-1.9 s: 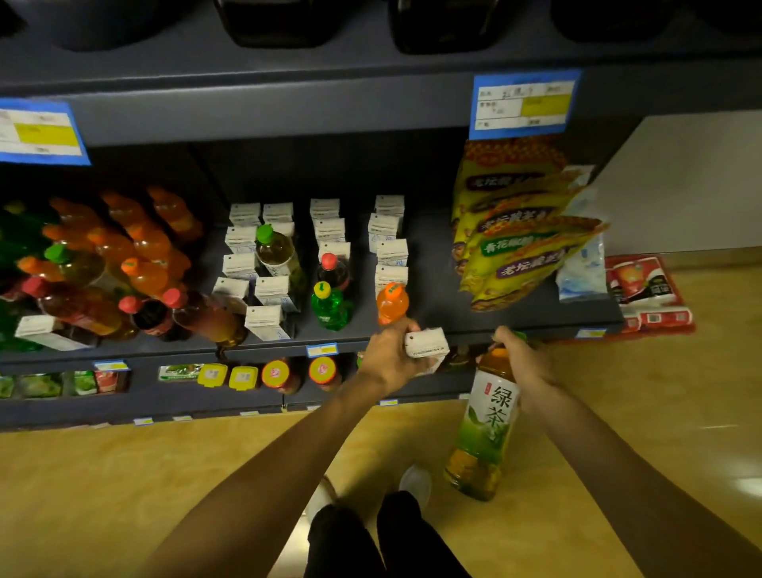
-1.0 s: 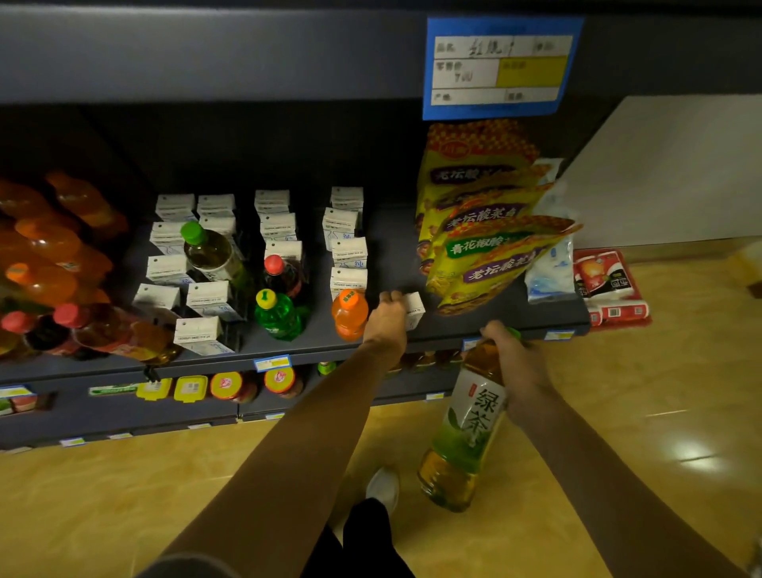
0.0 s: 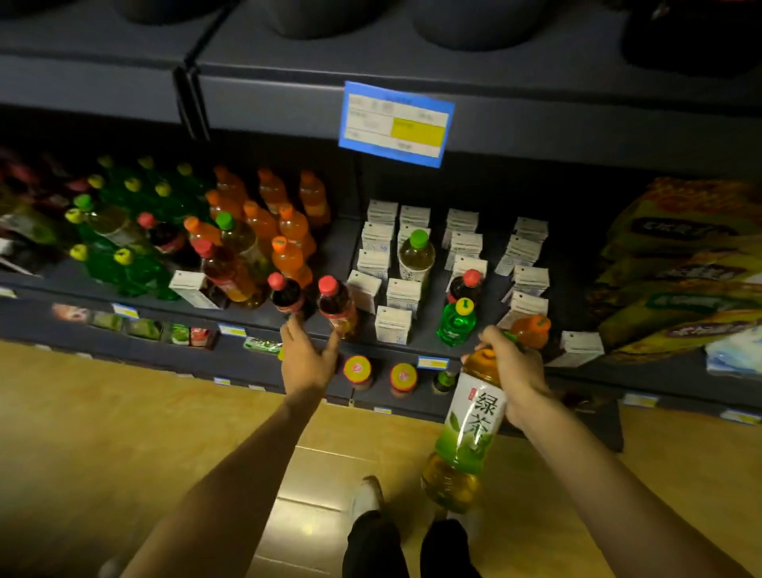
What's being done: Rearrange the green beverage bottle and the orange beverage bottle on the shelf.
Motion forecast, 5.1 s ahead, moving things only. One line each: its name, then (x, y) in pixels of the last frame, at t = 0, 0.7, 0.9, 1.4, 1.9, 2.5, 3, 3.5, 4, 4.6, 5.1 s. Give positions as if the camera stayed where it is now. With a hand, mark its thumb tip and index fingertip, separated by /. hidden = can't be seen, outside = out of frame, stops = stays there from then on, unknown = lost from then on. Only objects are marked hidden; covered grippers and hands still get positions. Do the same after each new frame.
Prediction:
white milk carton: (577, 348) (577, 348) (577, 348) (577, 348) (577, 348) (583, 349) (588, 351) (569, 355) (496, 405) (342, 321) (350, 320)
green tea bottle: (470, 424) (493, 433) (527, 433) (583, 439) (636, 446) (611, 438) (588, 420) (523, 427) (461, 432) (263, 401) (268, 384)
red-capped iced tea bottle: (338, 306) (327, 306) (315, 322) (423, 394) (562, 465) (561, 477) (525, 459) (465, 471) (407, 484) (211, 445) (218, 418)
left hand: (340, 335)/(305, 319) (348, 310)/(318, 297) (339, 320)/(311, 303) (452, 366)/(429, 348) (604, 423)/(595, 419) (575, 414)/(596, 410) (521, 386)/(555, 385) unknown
right hand: (473, 332)/(479, 345) (506, 345)/(514, 365) (535, 349)/(545, 368) (585, 360)/(592, 370) (622, 344)/(619, 364) (586, 307)/(576, 338) (600, 361)/(598, 326) (577, 368)/(575, 341) (499, 419)/(497, 396) (339, 333)/(347, 307) (355, 326)/(352, 302)

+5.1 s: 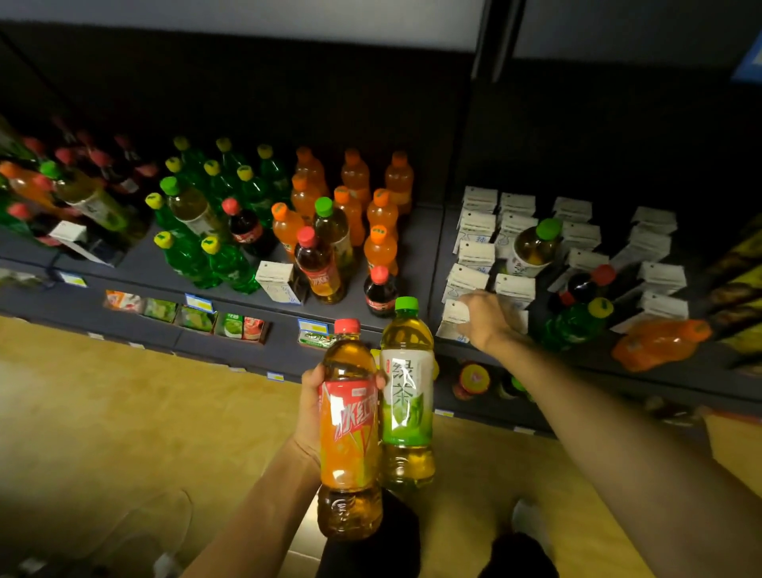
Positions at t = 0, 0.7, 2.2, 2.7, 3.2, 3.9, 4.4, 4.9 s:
white milk carton: (455, 319) (512, 344) hidden hidden hidden hidden hidden hidden
green tea bottle: (407, 393) (581, 423) (279, 491) (43, 478) outside outside outside outside
red-capped iced tea bottle: (349, 430) (509, 473) outside outside outside outside outside outside
left hand: (347, 353)/(396, 357) (531, 425)/(548, 398) outside/(162, 564) outside outside outside outside outside
right hand: (462, 326)/(456, 299) (567, 316)/(509, 342) (160, 459)/(208, 479) outside outside outside outside outside

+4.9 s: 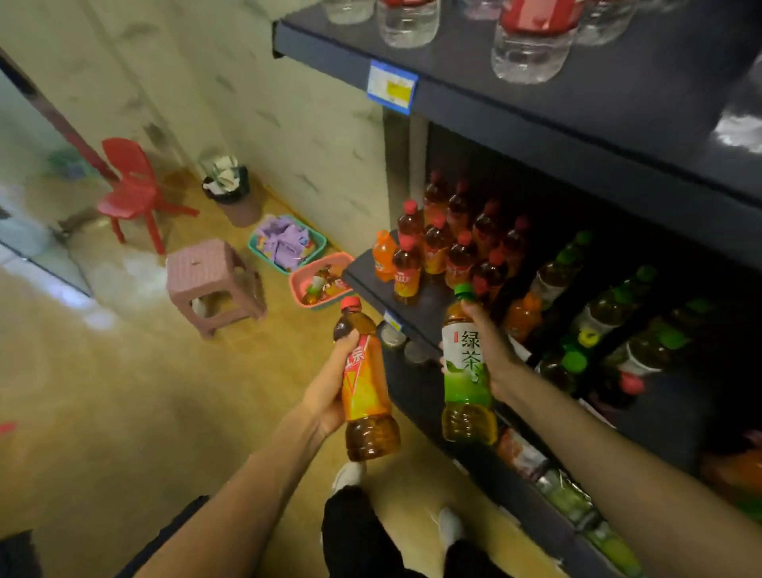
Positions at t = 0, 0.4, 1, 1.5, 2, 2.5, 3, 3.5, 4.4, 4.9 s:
green tea bottle: (466, 366) (482, 367) (489, 382) (493, 375) (492, 374) (465, 344) (436, 316) (398, 291) (406, 310) (411, 309)
red-capped iced tea bottle: (364, 380) (402, 309) (432, 284) (439, 284) stops
small orange soda bottle: (385, 256) (385, 256) (385, 256) (385, 256) (385, 256) (385, 256) (385, 256) (392, 260) (380, 265) (368, 286)
left hand: (360, 336)/(375, 354) (412, 291)/(407, 280) (434, 298)/(432, 271) (441, 296)/(438, 271) (447, 295)/(443, 265) (381, 284)/(383, 284) (366, 255)/(365, 244) (384, 262)/(387, 235) (378, 259)/(375, 242) (366, 262)/(377, 256)
right hand: (457, 305)/(441, 336) (500, 307)/(482, 331) (512, 322)/(502, 350) (513, 316)/(506, 342) (512, 311)/(506, 342) (484, 286)/(460, 315) (464, 265)/(444, 292) (428, 249)/(415, 269) (436, 266)/(427, 288) (438, 257)/(430, 283)

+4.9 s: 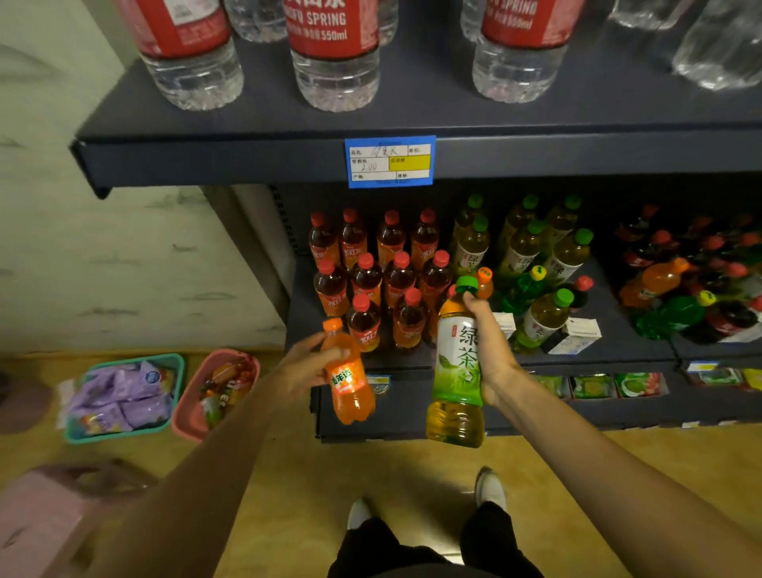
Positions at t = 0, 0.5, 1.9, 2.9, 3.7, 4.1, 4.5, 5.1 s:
green tea bottle: (458, 362) (488, 340) outside outside outside outside outside outside
small orange soda bottle: (346, 373) (395, 353) (691, 453) outside outside outside outside outside
left hand: (348, 354)/(345, 338) (397, 315)/(403, 327) outside/(726, 449) outside outside outside outside outside
right hand: (456, 299)/(437, 324) (483, 275)/(458, 306) outside outside outside outside outside outside

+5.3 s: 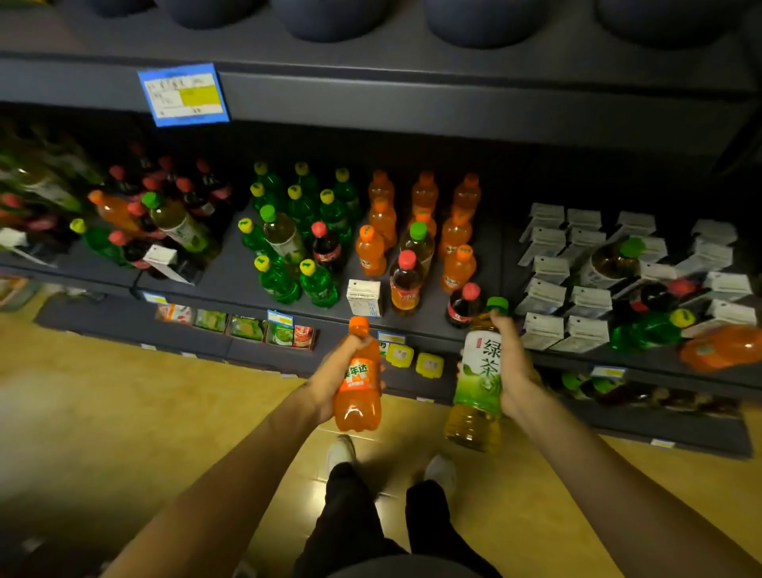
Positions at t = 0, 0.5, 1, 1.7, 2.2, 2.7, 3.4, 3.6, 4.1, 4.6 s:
green tea bottle: (480, 374) (448, 372) (373, 327) (354, 310) (358, 327) (425, 364) (447, 361) (453, 364) (433, 353) (448, 360)
small orange soda bottle: (358, 377) (324, 351) (241, 295) (189, 277) (217, 282) (318, 282) (361, 267) (361, 266) (344, 266) (344, 266)
white and blue milk carton: (364, 297) (364, 297) (364, 297) (353, 302) hidden hidden (423, 333) (426, 338) (405, 329) (415, 334)
left hand: (371, 340)/(379, 355) (352, 328)/(361, 343) (309, 294)/(325, 308) (279, 287)/(291, 291) (294, 295)/(290, 286) (357, 319)/(336, 287) (379, 302)/(363, 275) (380, 298)/(363, 273) (363, 312)/(346, 281) (425, 348)/(420, 320)
right hand: (480, 315)/(471, 347) (448, 313)/(441, 341) (365, 272)/(376, 296) (329, 261)/(355, 272) (337, 281)/(363, 290) (411, 315)/(434, 317) (437, 303)/(455, 315) (448, 310)/(463, 320) (414, 295)/(434, 306) (429, 302)/(428, 316)

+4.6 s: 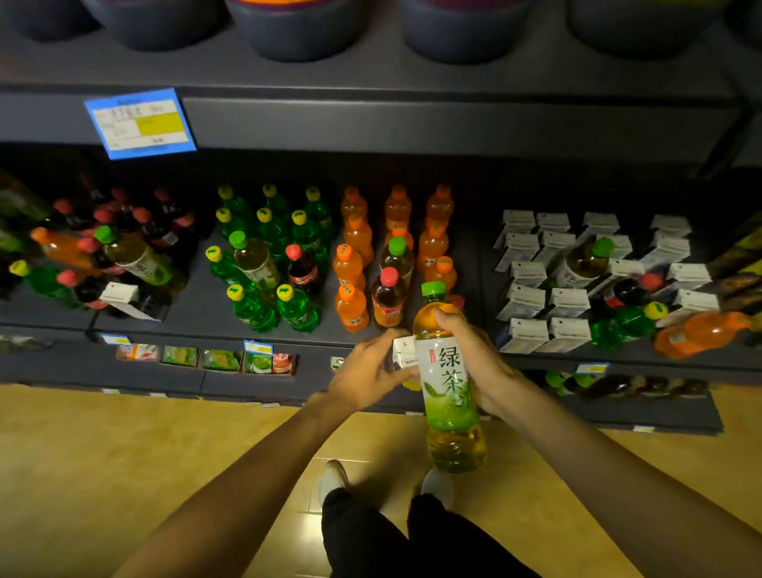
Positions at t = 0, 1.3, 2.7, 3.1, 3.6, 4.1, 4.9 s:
green tea bottle: (445, 379) (349, 367) outside outside outside outside outside
white and blue milk carton: (405, 353) (267, 415) outside outside outside outside outside
left hand: (418, 367)/(410, 339) (234, 379)/(258, 408) outside outside outside outside outside
right hand: (421, 321)/(419, 335) (321, 303)/(315, 345) outside outside outside outside outside

